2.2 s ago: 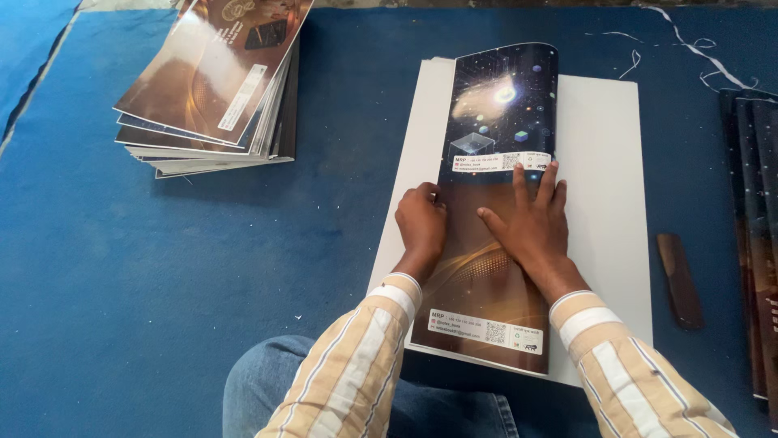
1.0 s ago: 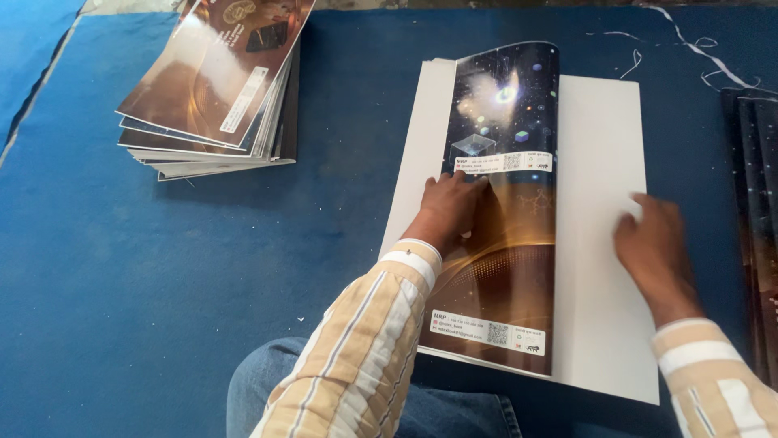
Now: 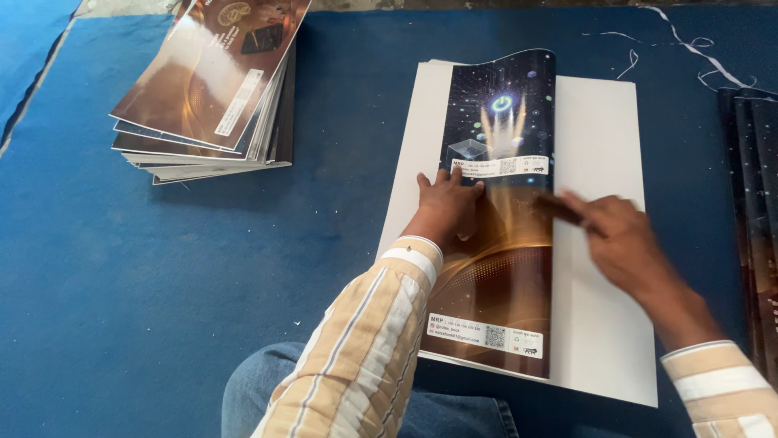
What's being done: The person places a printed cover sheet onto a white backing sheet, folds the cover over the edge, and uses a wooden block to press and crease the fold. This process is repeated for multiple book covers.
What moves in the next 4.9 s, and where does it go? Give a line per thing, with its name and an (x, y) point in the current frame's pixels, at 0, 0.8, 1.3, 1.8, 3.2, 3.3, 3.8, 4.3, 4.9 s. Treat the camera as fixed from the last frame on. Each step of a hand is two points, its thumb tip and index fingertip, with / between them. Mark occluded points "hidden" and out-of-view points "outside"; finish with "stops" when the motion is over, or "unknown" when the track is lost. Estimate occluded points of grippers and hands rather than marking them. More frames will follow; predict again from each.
dark wooden block: (564, 211) (539, 223) (551, 182) (554, 140) (558, 59) (560, 59) (552, 76) (549, 149) (550, 230)
printed cover sheet with white reverse: (495, 213) (495, 204) (500, 201) (501, 204) (499, 205) (498, 206) (499, 202) (493, 195) (492, 196)
right hand: (589, 222)/(562, 196) (556, 240)/(538, 215) (564, 200)/(549, 176) (565, 158)/(552, 133) (564, 85)/(570, 63) (566, 83)/(572, 62) (560, 103)/(559, 79) (555, 170)/(541, 145) (555, 246)/(533, 221)

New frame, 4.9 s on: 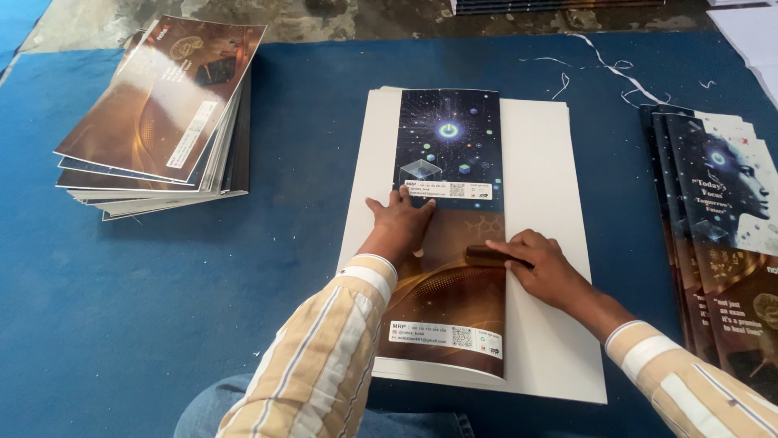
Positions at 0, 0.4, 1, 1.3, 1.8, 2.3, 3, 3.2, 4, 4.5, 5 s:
dark wooden block: (494, 257) (495, 303) (507, 351) (514, 372) (592, 275) (591, 283) (590, 297) stops
printed cover sheet with white reverse: (447, 220) (448, 223) (452, 228) (454, 228) (456, 226) (450, 221) (464, 212) (532, 199) (726, 217) (699, 255) (699, 255)
printed cover sheet with white reverse: hidden hidden hidden hidden hidden hidden (442, 222) (442, 222) (442, 222) (442, 222) (461, 221)
left hand: (417, 253)/(433, 200) (417, 250)/(433, 200) (416, 250)/(432, 201) (416, 249)/(434, 201) (425, 230)/(433, 202) (413, 248)/(399, 209) (396, 231)/(374, 192) (395, 234)/(375, 196) (387, 242)/(347, 208) (400, 248)/(365, 214) (389, 242)/(352, 211)
right hand: (509, 266)/(486, 243) (517, 310)/(490, 288) (528, 350)/(492, 332) (538, 366)/(495, 353) (584, 274)/(592, 246) (598, 273)/(606, 254) (490, 236)/(499, 226) (573, 221)/(578, 206) (688, 254)/(723, 252) (562, 265)/(597, 266) (583, 254)/(593, 250)

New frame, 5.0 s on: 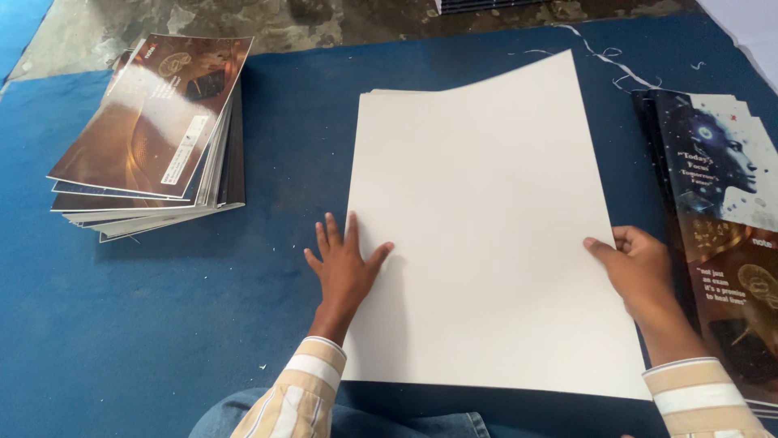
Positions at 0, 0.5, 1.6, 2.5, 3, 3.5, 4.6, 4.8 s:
printed cover sheet with white reverse: (480, 225) (502, 234) (491, 235) (438, 231) (441, 234) stops
left hand: (391, 246)/(351, 216) (385, 233)/(363, 207) (403, 226)/(398, 237) (407, 222)/(402, 234) (406, 235)/(385, 228) (397, 236)/(386, 226) (409, 231)/(408, 217) (412, 262)/(408, 226)
right hand: (587, 245)/(595, 241) (631, 247)/(646, 220) (479, 229)/(475, 204) (453, 223)/(475, 175) (447, 233)/(473, 180) (445, 237)/(469, 185) stops

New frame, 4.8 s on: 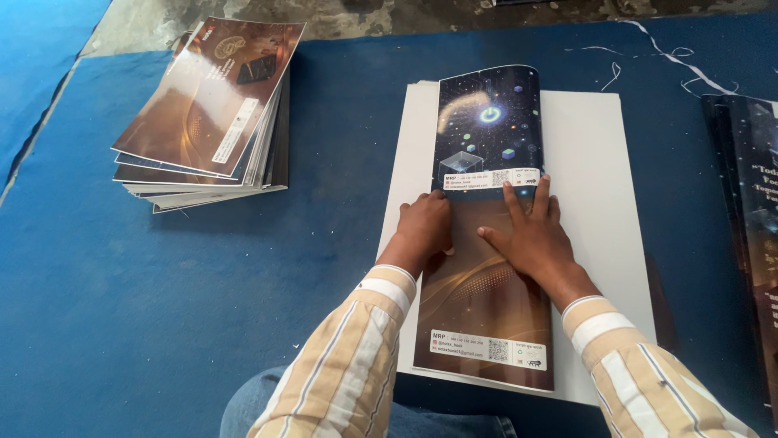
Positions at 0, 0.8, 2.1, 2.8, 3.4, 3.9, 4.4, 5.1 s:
dark wooden block: (660, 301) hidden (523, 268) (537, 231) (542, 167) (543, 118) (546, 80) (541, 64)
left hand: (445, 252)/(444, 216) (446, 250)/(469, 200) (440, 252)/(466, 201) (441, 272)/(467, 198) (444, 271)/(470, 196) stops
right hand: (478, 231)/(507, 182) (641, 278)/(641, 267) (539, 289)/(527, 262) (549, 261)/(544, 235) (553, 198)/(547, 175) (552, 152)/(549, 131) (548, 118)/(555, 97) (544, 103)/(560, 83)

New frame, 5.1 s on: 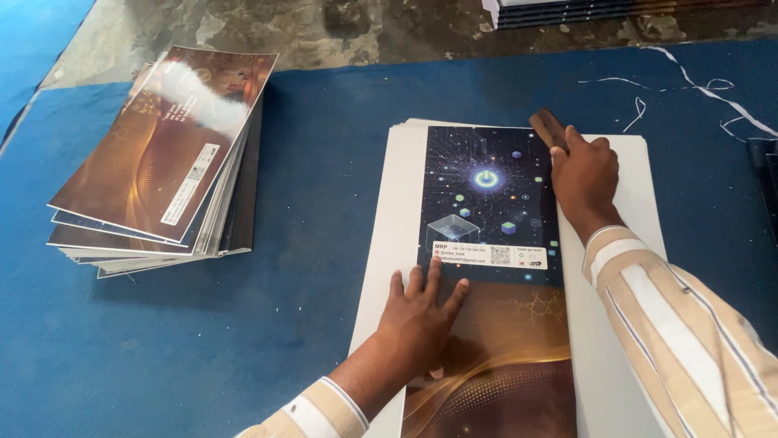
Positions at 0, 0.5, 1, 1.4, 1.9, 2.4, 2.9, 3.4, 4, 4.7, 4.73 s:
dark wooden block: (551, 131) (551, 191) (562, 295) (564, 373) outside outside outside (748, 425) outside outside outside
printed cover sheet with white reverse: (492, 290) (505, 328) (519, 416) outside outside outside outside outside outside (530, 419) (541, 407)
left hand: (437, 380)/(466, 279) (444, 377)/(466, 277) (435, 375)/(467, 275) (435, 376)/(464, 277) (434, 372)/(464, 278) (430, 368)/(463, 277) (430, 370)/(464, 279) (428, 368)/(461, 276) (436, 372)/(437, 258) (454, 349)/(422, 254) (453, 349)/(422, 255)
right hand: (553, 154)/(572, 130) (557, 198)/(558, 174) (563, 276)/(556, 246) (570, 337)/(557, 305) (575, 423)/(552, 381) outside outside (723, 390)/(725, 368) (658, 360)/(672, 335) (558, 324)/(562, 308) (568, 323)/(574, 305)

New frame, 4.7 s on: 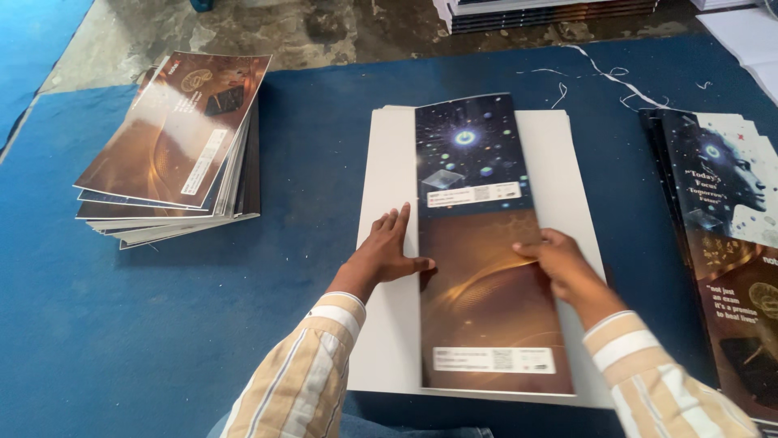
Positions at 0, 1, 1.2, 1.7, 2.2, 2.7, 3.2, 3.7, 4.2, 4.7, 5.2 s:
printed cover sheet with white reverse: (483, 227) (751, 188) (750, 242) (733, 248) (733, 248) (733, 248) (733, 248) (733, 248) (733, 248) (733, 248) hidden
printed cover sheet with white reverse: (559, 207) (559, 207) (559, 207) (559, 207) (485, 240) (508, 244) (502, 240) (507, 228) (472, 226) (460, 230) (462, 240)
left hand: (432, 269)/(403, 203) (419, 287)/(405, 217) (420, 286)/(406, 217) (420, 285)/(406, 217) (423, 285)/(408, 218) (413, 252)/(391, 212) (413, 259)/(407, 224) (415, 261)/(410, 230) (408, 228)/(407, 226) (411, 236)/(407, 238) (411, 242)/(395, 214)
right hand: (516, 245)/(521, 236) (691, 277)/(713, 270) (688, 279)/(711, 274) (568, 260)/(607, 258) (583, 249)/(602, 241) (627, 257)/(645, 241) (610, 217)/(624, 211) (497, 237)/(504, 195) (448, 248)/(495, 177) (446, 234)/(480, 181) (458, 240)/(493, 188)

